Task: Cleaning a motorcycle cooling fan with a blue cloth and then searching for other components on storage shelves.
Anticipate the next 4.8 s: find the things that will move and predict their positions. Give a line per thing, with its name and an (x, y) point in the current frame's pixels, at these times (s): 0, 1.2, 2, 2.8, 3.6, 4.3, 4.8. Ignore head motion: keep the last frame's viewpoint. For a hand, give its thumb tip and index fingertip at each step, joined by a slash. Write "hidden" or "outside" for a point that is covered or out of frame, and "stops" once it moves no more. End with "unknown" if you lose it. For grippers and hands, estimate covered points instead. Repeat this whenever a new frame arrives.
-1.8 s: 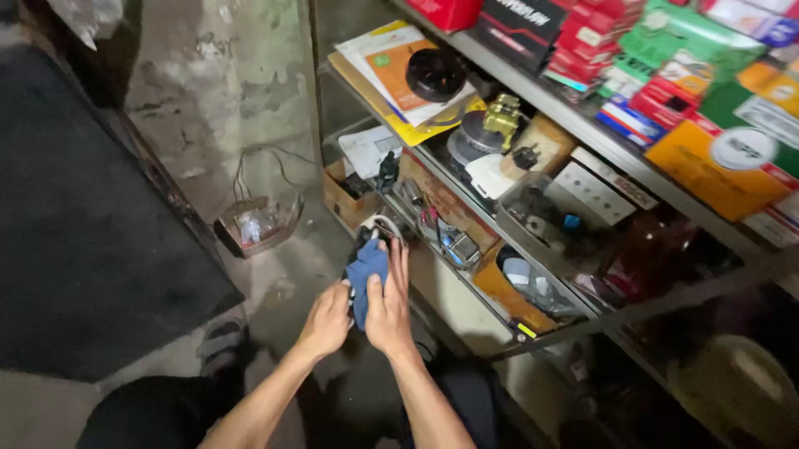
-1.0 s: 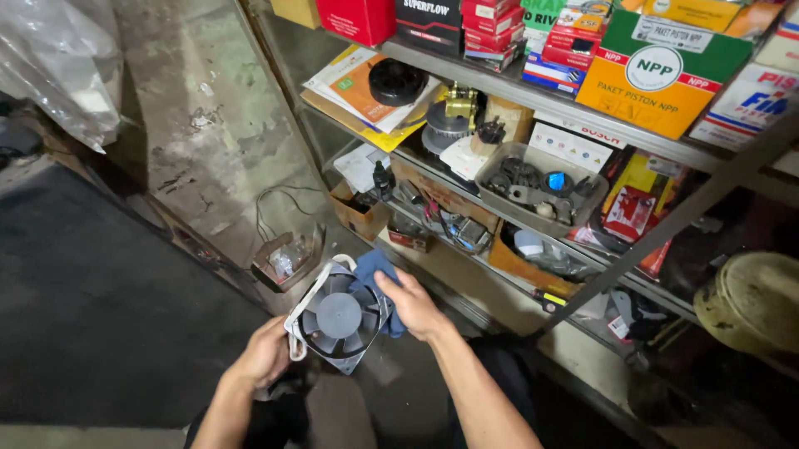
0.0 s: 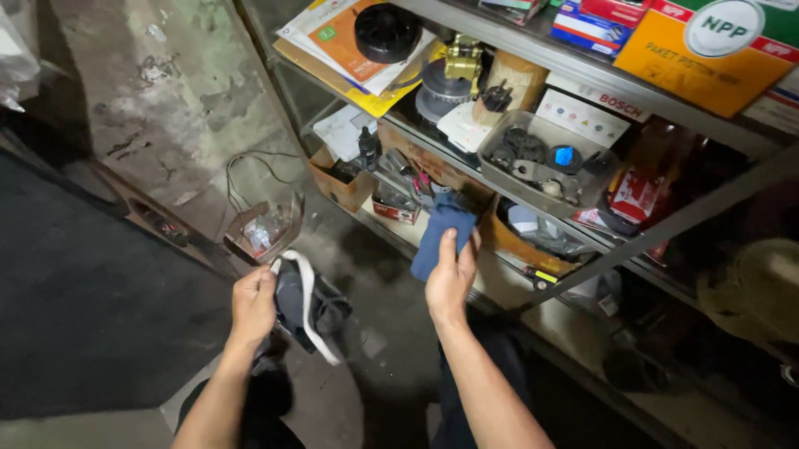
black square cooling fan with white strap: (310, 306) (316, 305) (305, 310) (293, 298) (282, 282) (305, 288) (254, 265)
blue cloth: (441, 237) (367, 264) (378, 253) (338, 292) (356, 267) (345, 278) (390, 258)
left hand: (271, 271)/(276, 283) (313, 278)/(304, 273) (298, 275)/(295, 280) (276, 264)/(280, 272) (240, 253)/(266, 261) (281, 264)/(273, 265) (211, 258)/(249, 250)
right hand: (455, 231)/(449, 220) (370, 251)/(363, 252) (381, 249)/(382, 244) (342, 287)/(329, 282) (386, 260)/(360, 252) (344, 286)/(360, 275) (414, 238)/(388, 243)

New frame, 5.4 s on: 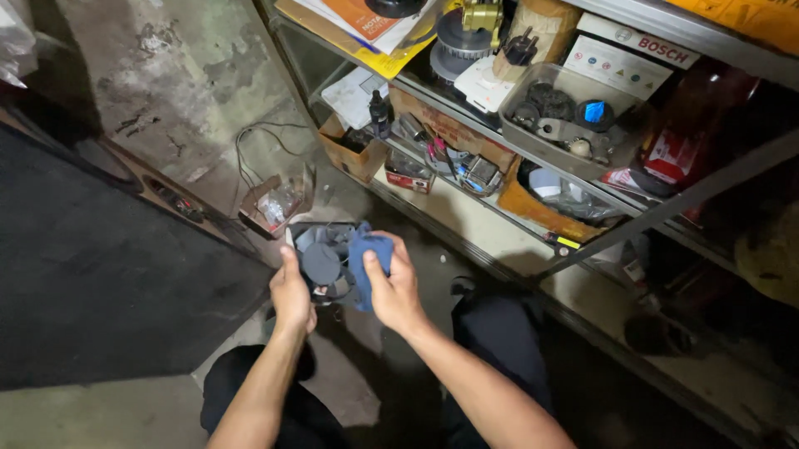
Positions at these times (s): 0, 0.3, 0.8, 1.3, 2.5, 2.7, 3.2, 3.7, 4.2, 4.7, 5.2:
black square cooling fan with white strap: (323, 262) (296, 247) (281, 234) (313, 243) (331, 280) (328, 277) (319, 268) (285, 251) (313, 256) stops
blue cloth: (367, 262) (345, 281) (325, 315) (361, 253) (405, 241) (395, 248) (357, 258) (356, 277) (381, 249) (363, 257) (366, 276)
left hand: (282, 250)/(314, 253) (255, 244)/(289, 240) (254, 251)/(285, 239) (281, 254)/(318, 248) (290, 243)/(323, 243) (285, 245)/(313, 253) (278, 242)/(299, 258) (246, 244)/(284, 239) (264, 239)/(295, 245) (271, 252)/(274, 255) (269, 251)/(274, 253)
right hand: (365, 255)/(361, 248) (347, 274)/(341, 268) (328, 305)/(327, 295) (368, 254)/(360, 234) (443, 226)/(428, 218) (417, 241)/(409, 226) (350, 269)/(347, 239) (352, 273)/(343, 248) (402, 237)/(392, 218) (356, 261)/(365, 241) (356, 252)/(361, 244)

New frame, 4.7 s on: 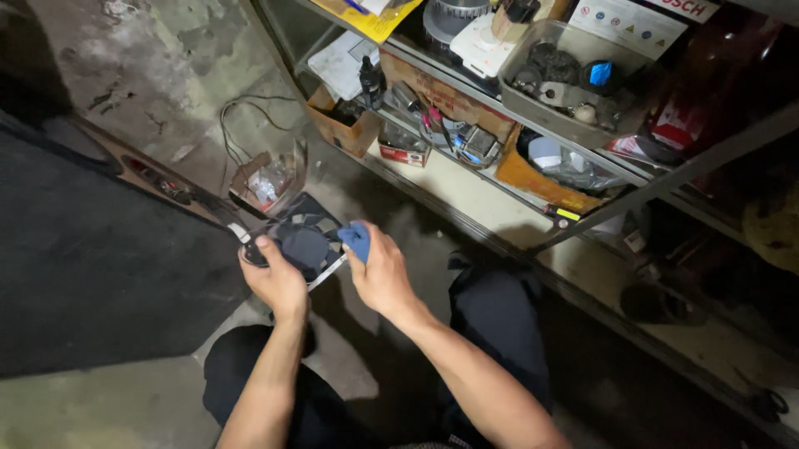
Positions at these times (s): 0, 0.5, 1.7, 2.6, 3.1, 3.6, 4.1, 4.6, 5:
black square cooling fan with white strap: (301, 244) (303, 243) (293, 232) (313, 237) (311, 232) (312, 229) (312, 241) (305, 242) (249, 234)
blue cloth: (356, 239) (360, 258) (419, 216) (359, 257) (354, 263) (358, 266) (377, 255) (374, 261) (387, 254)
left hand: (261, 238)/(266, 241) (258, 238)/(264, 238) (257, 242)/(284, 231) (281, 251)/(307, 241) (283, 245)/(305, 239) (309, 242)/(305, 229) (282, 227)/(298, 224) (255, 243)/(275, 231) (212, 236)/(245, 212)
right hand: (349, 244)/(357, 222) (349, 234)/(353, 225) (416, 205)/(415, 195) (346, 243)/(351, 231) (345, 247)/(345, 238) (344, 253)/(343, 243) (358, 247)/(358, 236) (365, 244)/(359, 233) (386, 237)/(378, 225)

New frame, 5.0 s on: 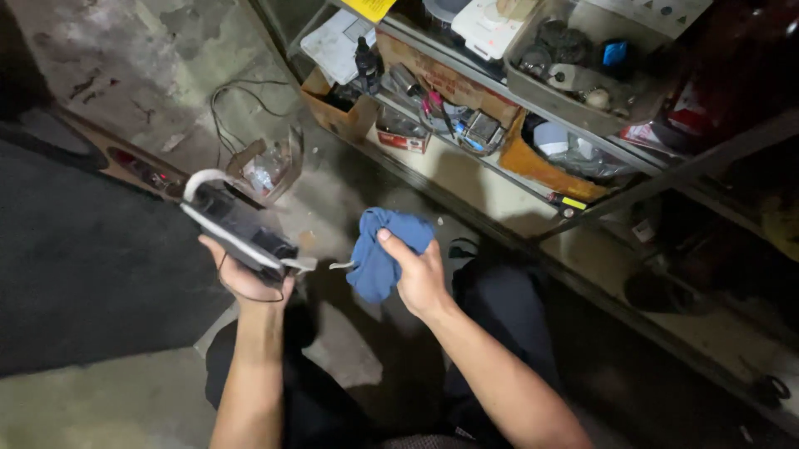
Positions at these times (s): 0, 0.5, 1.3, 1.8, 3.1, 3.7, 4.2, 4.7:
black square cooling fan with white strap: (242, 233) (286, 252) (300, 234) (311, 236) (323, 217) (308, 251) (299, 246) (314, 279)
blue cloth: (385, 251) (374, 258) (397, 232) (358, 247) (354, 267) (359, 270) (359, 264) (370, 247)
left hand: (204, 237)/(237, 211) (228, 242)/(255, 232) (265, 226)/(303, 224) (279, 235)/(312, 230) (292, 224)/(325, 225) (273, 221)/(281, 221) (249, 223)/(262, 225) (292, 248)/(303, 253)
right hand: (383, 234)/(375, 221) (358, 263)/(355, 248) (388, 214)/(385, 208) (347, 244)/(342, 228) (334, 259)/(335, 248) (345, 271)/(350, 275) (349, 242)/(346, 236) (353, 231)/(353, 226)

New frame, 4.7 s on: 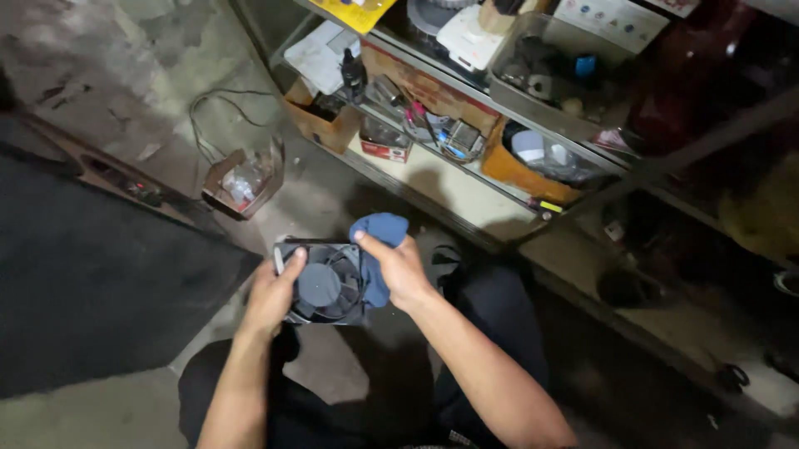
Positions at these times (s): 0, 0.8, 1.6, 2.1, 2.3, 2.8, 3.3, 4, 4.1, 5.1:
black square cooling fan with white strap: (321, 283) (320, 273) (286, 295) (326, 277) (329, 268) (298, 245) (308, 254) (305, 242) (309, 236) (352, 237)
blue cloth: (378, 252) (383, 259) (412, 258) (406, 271) (397, 270) (391, 265) (394, 259) (402, 240) (401, 241) (356, 257)
left hand: (299, 253)/(308, 258) (275, 253)/(288, 250) (227, 272)/(278, 265) (278, 258)/(290, 245) (286, 252)/(297, 256) (251, 228)/(282, 220) (258, 236)/(287, 229) (253, 238)/(289, 220) (258, 237)/(296, 220) (320, 253)/(347, 247)
right hand: (361, 236)/(362, 231) (363, 267)/(363, 263) (395, 261)/(399, 242) (383, 276)/(395, 262) (384, 279)/(386, 258) (375, 271)/(382, 253) (382, 255)/(378, 244) (388, 234)/(392, 222) (389, 232)/(399, 217) (346, 265)/(351, 247)

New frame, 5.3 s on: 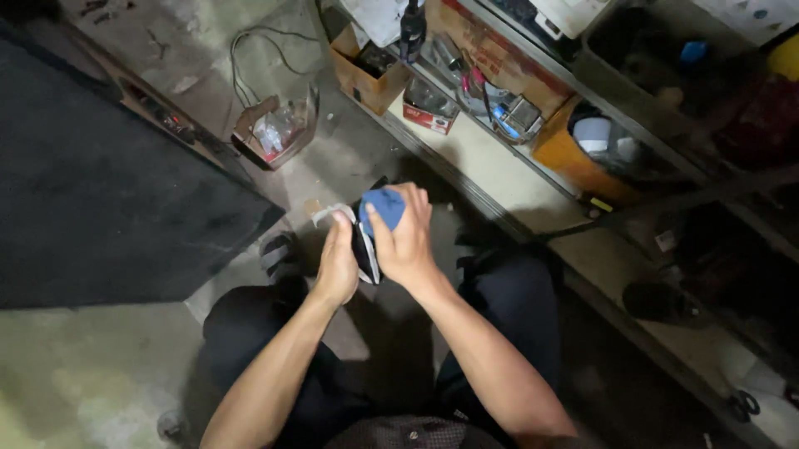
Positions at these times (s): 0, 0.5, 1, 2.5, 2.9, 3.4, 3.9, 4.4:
black square cooling fan with white strap: (365, 239) (325, 208) (345, 209) (342, 237) (339, 241) (348, 253) (340, 238) (338, 211)
blue cloth: (382, 208) (346, 256) (350, 245) (416, 206) (439, 216) (377, 238) (379, 220) (358, 236)
left hand: (334, 214)/(364, 204) (287, 206)/(317, 194) (302, 213)/(331, 213) (325, 245)/(313, 240) (309, 215)/(326, 211) (332, 220)/(332, 213) (313, 214)/(334, 217) (309, 210)/(332, 198)
right hand: (369, 208)/(381, 194) (338, 263)/(343, 244) (349, 249)/(353, 228) (423, 170)/(410, 180) (461, 202)/(455, 169) (381, 234)/(381, 208) (384, 228)/(387, 203) (364, 245)/(366, 224)

